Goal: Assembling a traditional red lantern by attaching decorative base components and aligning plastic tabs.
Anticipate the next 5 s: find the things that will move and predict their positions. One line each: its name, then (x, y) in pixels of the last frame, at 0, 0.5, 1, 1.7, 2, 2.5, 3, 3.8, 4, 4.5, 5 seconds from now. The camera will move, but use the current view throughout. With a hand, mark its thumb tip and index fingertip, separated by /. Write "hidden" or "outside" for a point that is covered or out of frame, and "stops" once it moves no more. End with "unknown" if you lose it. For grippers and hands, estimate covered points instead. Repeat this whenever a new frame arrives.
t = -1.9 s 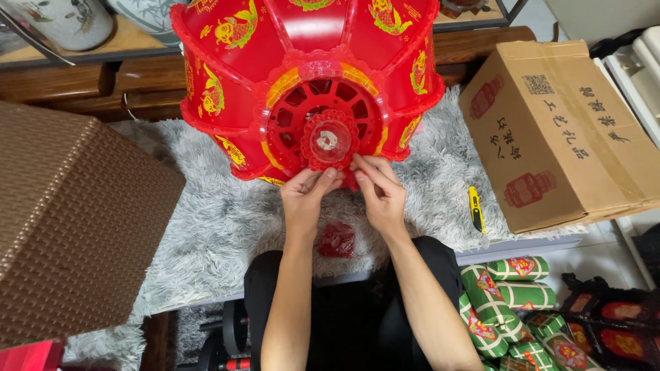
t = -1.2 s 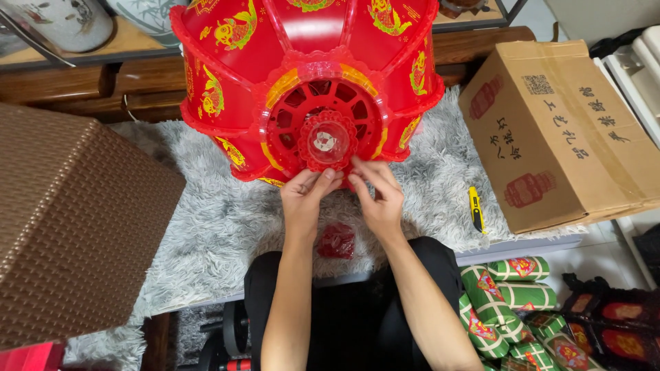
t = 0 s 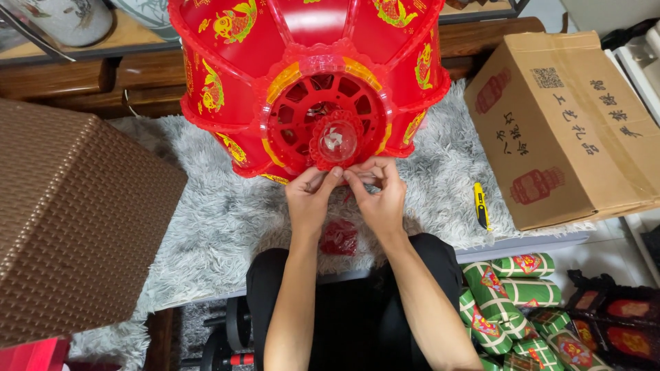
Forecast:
red scalloped ornament with clear dome: (336, 140) (337, 141) (343, 143) (330, 138) (331, 140) (331, 142) (319, 139) (324, 142) stops
red beaded pendant: (344, 180) (350, 188) (345, 186) (338, 183) (335, 181) (337, 186) (332, 189) stops
left hand: (341, 169)/(338, 163) (344, 168)/(341, 163) (343, 168)/(341, 169) (331, 162)/(331, 172) (329, 164)/(332, 173) (327, 165)/(334, 177) (320, 164)/(319, 174) (326, 167)/(326, 182) (322, 166)/(322, 183) (323, 166)/(324, 179) (340, 171)/(329, 155)
right hand: (344, 172)/(360, 168) (348, 169)/(367, 164) (351, 171)/(351, 171) (343, 169)/(343, 166) (335, 169)/(338, 164) (334, 169)/(338, 165) (335, 175)/(334, 165) (344, 172)/(340, 163) (338, 172)/(331, 167) (336, 171)/(328, 165) (330, 175)/(330, 163)

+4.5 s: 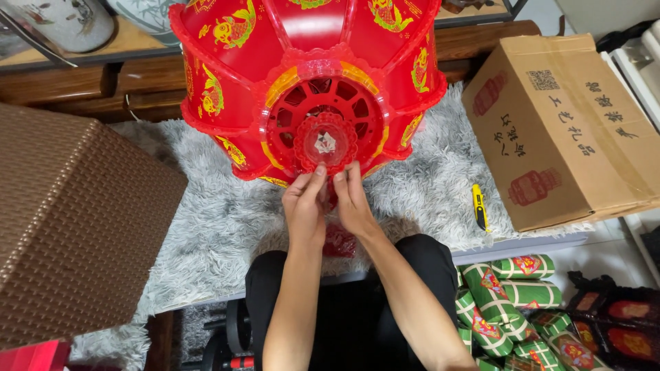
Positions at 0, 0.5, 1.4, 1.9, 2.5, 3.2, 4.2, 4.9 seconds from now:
red scalloped ornament with clear dome: (325, 143) (327, 145) (324, 152) (329, 154) (330, 141) (330, 186) stops
red beaded pendant: (331, 194) (334, 195) (338, 197) (338, 198) (341, 197) (319, 206) stops
left hand: (324, 168)/(325, 181) (341, 173)/(330, 157) (342, 177)/(333, 163) (347, 179)/(338, 166) (339, 168)/(332, 165) (343, 214)/(342, 201) (298, 207)/(288, 198) (317, 186)/(322, 174)
right hand: (336, 173)/(329, 167) (330, 177)/(330, 165) (336, 179)/(340, 177) (340, 182)/(345, 179) (349, 177)/(345, 172) (365, 173)/(361, 163) (371, 203)/(371, 198) (349, 192)/(348, 177)

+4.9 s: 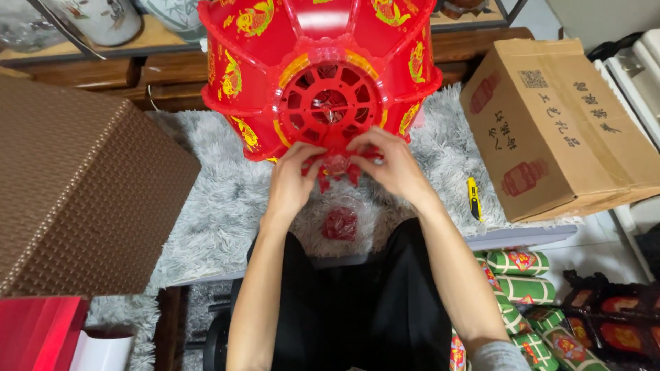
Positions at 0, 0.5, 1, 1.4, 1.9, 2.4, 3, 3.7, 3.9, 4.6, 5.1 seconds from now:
clear plastic bag of red parts: (340, 224) (340, 224) (344, 224) (348, 218) (340, 221) (344, 224) (341, 227) (348, 231) (353, 230) (347, 223) (346, 219)
red beaded pendant: hidden hidden hidden hidden hidden hidden hidden hidden hidden (371, 184) (386, 171)
left hand: (321, 162)/(326, 150) (308, 195)/(308, 187) (343, 228)/(333, 196) (346, 217)/(343, 212) (336, 230)/(336, 206) (336, 223)/(336, 197) (333, 229)/(329, 188) (343, 228)/(341, 211) (360, 227)/(355, 209) (357, 205)/(357, 195) (350, 197)/(347, 188)
right hand: (350, 165)/(349, 151) (363, 219)/(361, 216) (352, 214)/(350, 205) (354, 210)/(358, 222) (339, 219)/(352, 221) (343, 216)/(342, 214) (346, 216)/(346, 219) (353, 214)/(353, 214) (348, 211)/(350, 208) (381, 177)/(379, 174) (397, 168)/(396, 163)

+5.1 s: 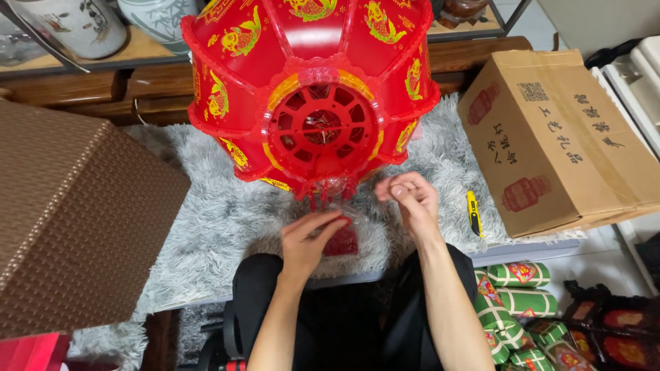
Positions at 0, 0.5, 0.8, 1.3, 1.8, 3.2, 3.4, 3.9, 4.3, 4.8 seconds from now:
red beaded pendant: (383, 191) (375, 225) (384, 199) (375, 170) (365, 83) hidden hidden hidden hidden hidden
left hand: (345, 221)/(341, 213) (376, 213)/(378, 204) (368, 196)/(371, 186) (372, 158)/(373, 160) (348, 100)/(346, 89) (353, 99)/(351, 86) (353, 102)/(352, 85) (344, 72)/(346, 70) (359, 83)/(358, 68) (355, 82)/(354, 75)
right hand: (394, 188)/(393, 182) (379, 201)/(363, 197) (367, 202)/(374, 178) (375, 171)/(376, 168) (364, 86)/(364, 78) (356, 82)/(359, 79) (355, 84)/(359, 81) (361, 83)/(360, 81) (381, 91)/(381, 87) (362, 92)/(365, 80)

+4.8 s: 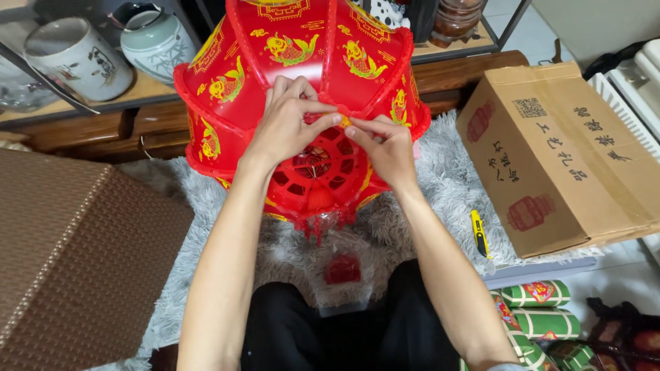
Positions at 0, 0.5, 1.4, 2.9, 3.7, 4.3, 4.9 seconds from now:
left hand: (337, 124)/(336, 117) (338, 122)/(337, 116) (331, 130)/(325, 120) (331, 130)/(332, 117) (331, 124)/(324, 121) (326, 120)/(321, 126) (324, 117)/(320, 124)
right hand: (346, 132)/(348, 119) (346, 130)/(347, 118) (351, 140)/(355, 121) (356, 138)/(355, 128) (348, 129)/(349, 118) (348, 130)/(349, 120) (371, 131)/(358, 112)

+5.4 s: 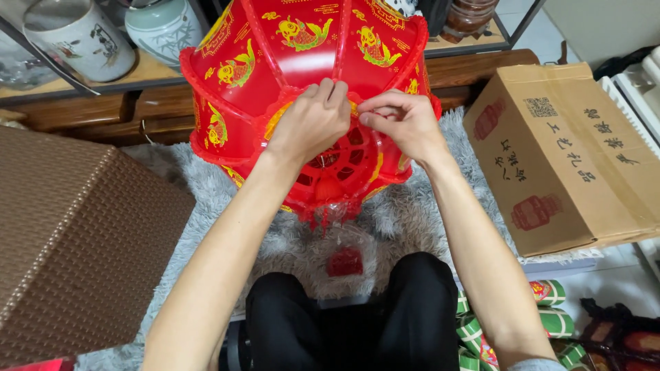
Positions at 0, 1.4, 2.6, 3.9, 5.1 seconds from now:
left hand: (336, 103)/(333, 111) (339, 100)/(335, 108) (338, 99)/(335, 109) (352, 123)/(355, 119) (340, 260)/(335, 230)
right hand: (360, 123)/(356, 107) (361, 113)/(360, 110) (358, 117)/(357, 112) (362, 124)/(363, 121) (362, 235)/(357, 219)

